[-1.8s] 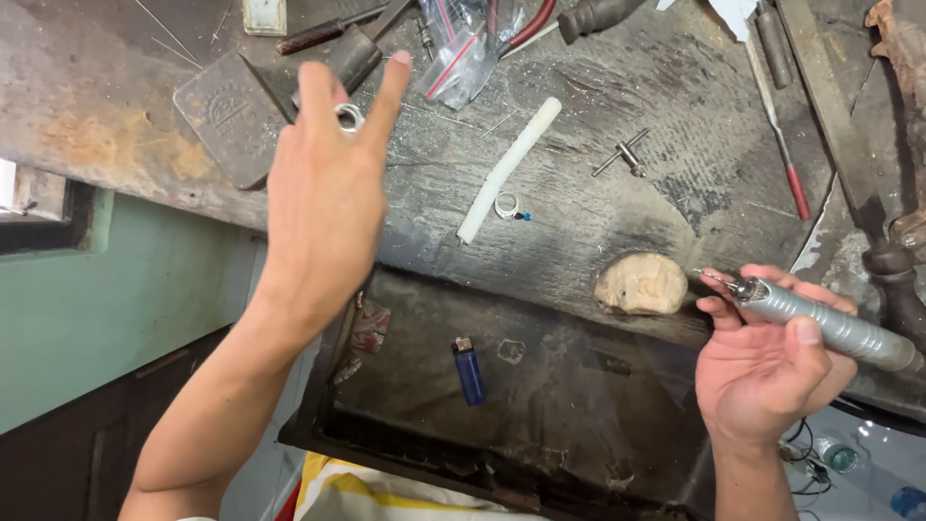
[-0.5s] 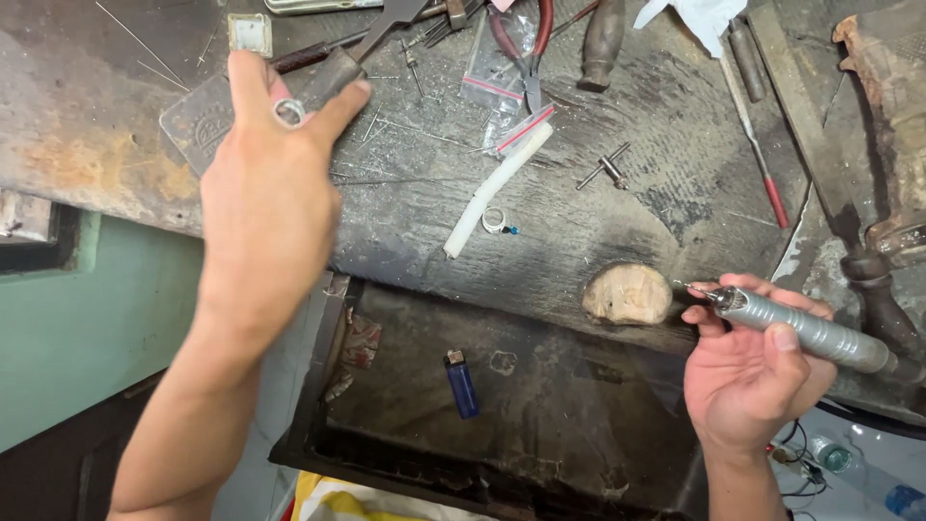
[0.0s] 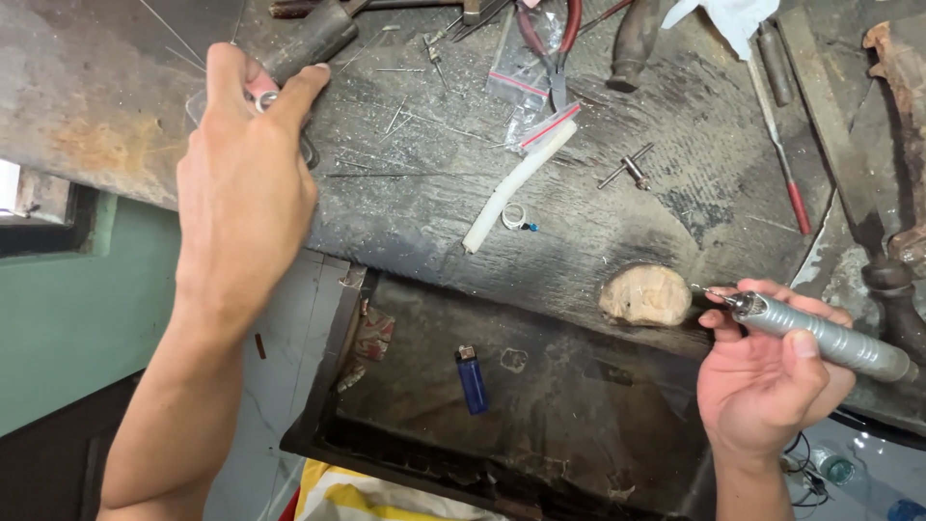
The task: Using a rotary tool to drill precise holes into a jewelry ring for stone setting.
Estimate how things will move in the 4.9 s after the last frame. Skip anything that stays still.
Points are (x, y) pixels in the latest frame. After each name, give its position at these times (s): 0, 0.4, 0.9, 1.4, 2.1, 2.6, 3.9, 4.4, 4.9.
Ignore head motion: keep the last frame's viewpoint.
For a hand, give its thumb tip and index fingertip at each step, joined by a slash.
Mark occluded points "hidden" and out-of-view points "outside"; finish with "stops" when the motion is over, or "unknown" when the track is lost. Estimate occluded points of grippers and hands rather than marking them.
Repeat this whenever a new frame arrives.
silver ring: (268, 101) (398, 202) (411, 265) (449, 237) (659, 267) (657, 271) (672, 269) stops
left hand: (274, 139)/(312, 72) (438, 179)/(399, 218) (390, 281)/(436, 228) (451, 238)/(494, 213) (671, 272)/(700, 250) (670, 270)/(690, 267) (672, 274)/(681, 279) (664, 273)/(683, 276) (666, 267)/(686, 268)
right hand: (793, 333)/(791, 307) (792, 336)/(788, 308) (794, 330)/(794, 303) (797, 329)/(791, 302) (782, 329)/(794, 308) (777, 330)/(805, 307) stops

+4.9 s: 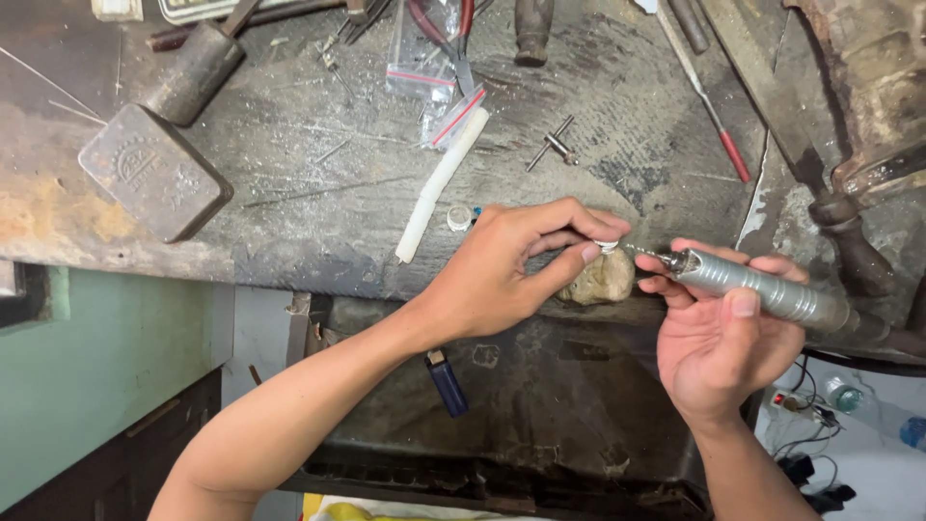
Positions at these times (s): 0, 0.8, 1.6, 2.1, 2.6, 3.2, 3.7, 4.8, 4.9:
silver ring: (606, 245) (543, 258) (543, 258) (543, 258) (543, 258) (543, 258) (543, 258) (517, 230) (522, 213)
hinged metal tin: (152, 172) (152, 172) (141, 173) (150, 175) (148, 182) (154, 180) hidden (173, 184) (173, 184)
left hand: (592, 247)/(613, 245) (320, 245)/(378, 207) (215, 231)/(68, 139) (3, 129)/outside outside outside unknown

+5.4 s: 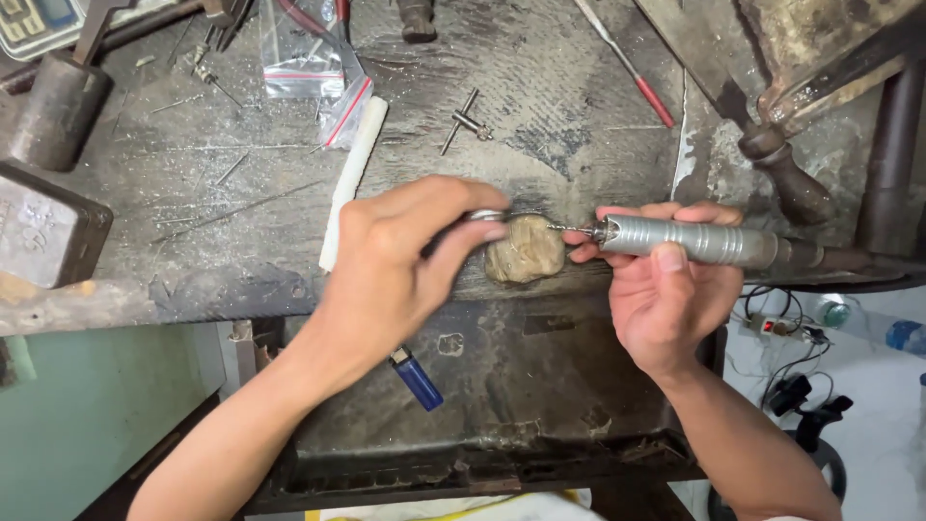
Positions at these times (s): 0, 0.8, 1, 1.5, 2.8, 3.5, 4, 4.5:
silver rotary tool handpiece: (692, 242) (693, 255) (690, 259) (696, 280) (701, 271) (697, 264) (697, 262) (691, 267)
silver ring: (486, 216) (529, 228) (527, 227) (529, 225) (523, 218) (515, 199) (514, 199) (521, 224)
left hand: (501, 229)/(501, 211) (549, 245)/(541, 225) (531, 241)/(543, 217) (528, 232)/(542, 224) (524, 229)/(531, 192) (511, 204)/(521, 188) (516, 213)/(526, 177) (529, 241)/(529, 222)
right hand: (659, 249)/(675, 218) (657, 253)/(680, 228) (654, 259)/(684, 232) (654, 271)/(693, 240) (654, 266)/(696, 233) (656, 258)/(693, 230) (655, 256)/(692, 228) (653, 264)/(694, 233)

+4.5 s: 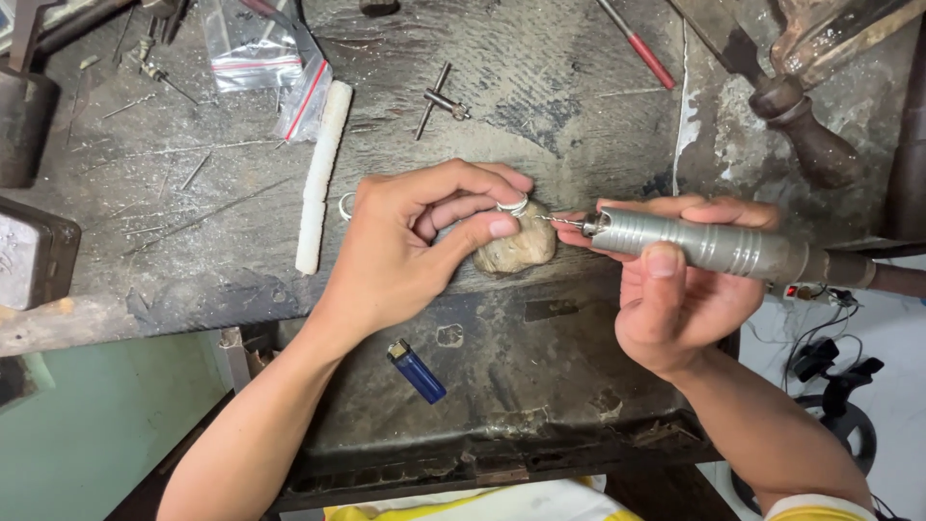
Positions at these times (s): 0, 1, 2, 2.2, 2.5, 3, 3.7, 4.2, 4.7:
silver rotary tool handpiece: (702, 246) (691, 252) (689, 255) (688, 253) (687, 256) (689, 257) (702, 259) stops
left hand: (517, 227)/(517, 205) (513, 220)/(499, 226) (517, 216)/(494, 227) (516, 216)/(493, 227) (518, 215)/(495, 226) (518, 216)/(499, 224) (506, 208)/(509, 212) (506, 210)/(511, 210) (512, 213)/(514, 210)
right hand: (658, 244)/(705, 207) (637, 250)/(681, 209) (619, 247)/(659, 211) (616, 247)/(647, 207) (609, 252)/(653, 209) (608, 252)/(644, 206) (634, 257)/(670, 212) (624, 259)/(664, 214) (621, 259)/(659, 214)

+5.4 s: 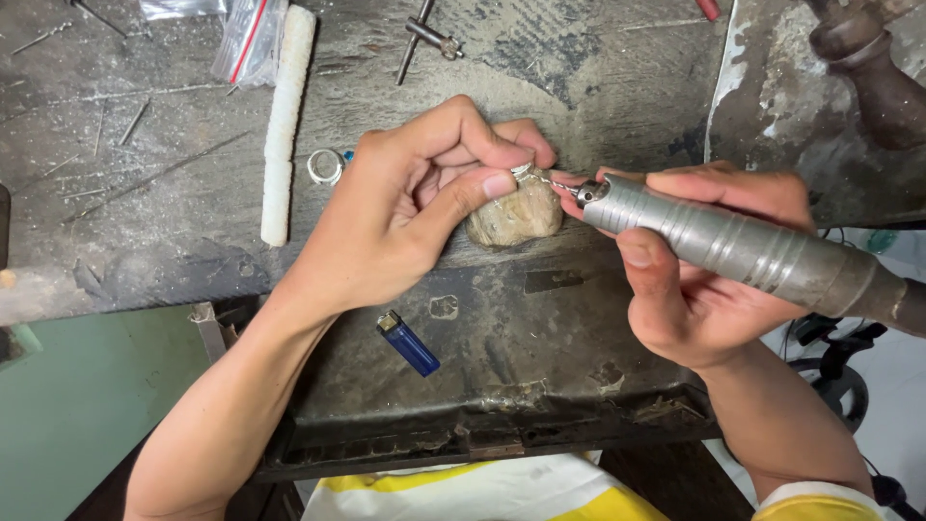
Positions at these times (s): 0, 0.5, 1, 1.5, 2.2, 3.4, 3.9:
silver rotary tool handpiece: (729, 240) (727, 243) (725, 248) (722, 252) (727, 248) (784, 247) (757, 233)
right hand: (633, 236)/(687, 177) (626, 233)/(679, 174) (619, 232)/(669, 177) (617, 227)/(668, 185) (616, 219)/(672, 173) (691, 229)/(745, 164) (671, 221)/(717, 173)

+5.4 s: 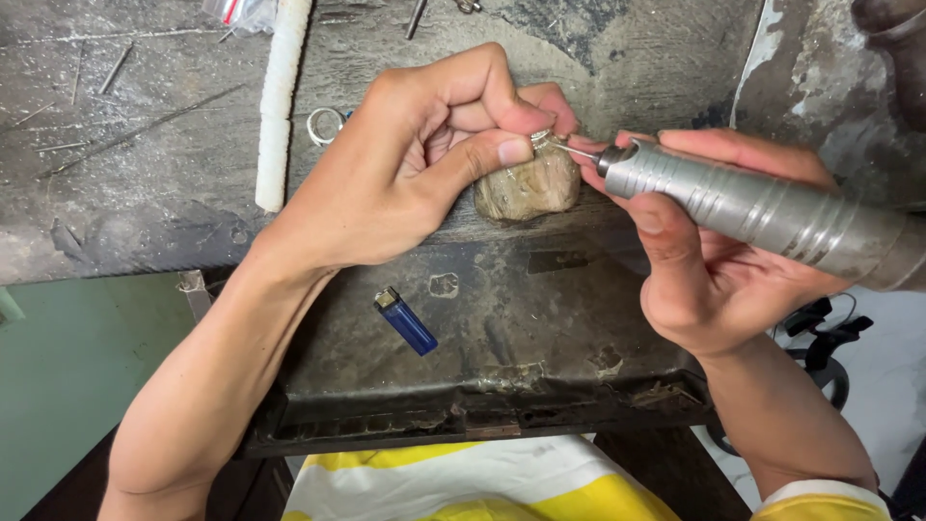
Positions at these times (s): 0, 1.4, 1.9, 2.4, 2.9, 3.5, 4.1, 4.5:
silver rotary tool handpiece: (760, 213) (777, 230) (753, 236) (740, 245) (748, 230) (770, 233) (761, 228) (736, 247)
left hand: (531, 141)/(518, 148) (531, 137)/(534, 135) (536, 152)/(525, 147) (539, 143)/(501, 157) (536, 145)/(505, 154) (536, 146)/(514, 147) stops
right hand: (642, 186)/(697, 141) (692, 216)/(743, 160) (665, 219)/(701, 157) (627, 213)/(682, 160) (634, 196)/(684, 146) (656, 199)/(696, 150) (651, 197)/(692, 148) (627, 215)/(680, 165)

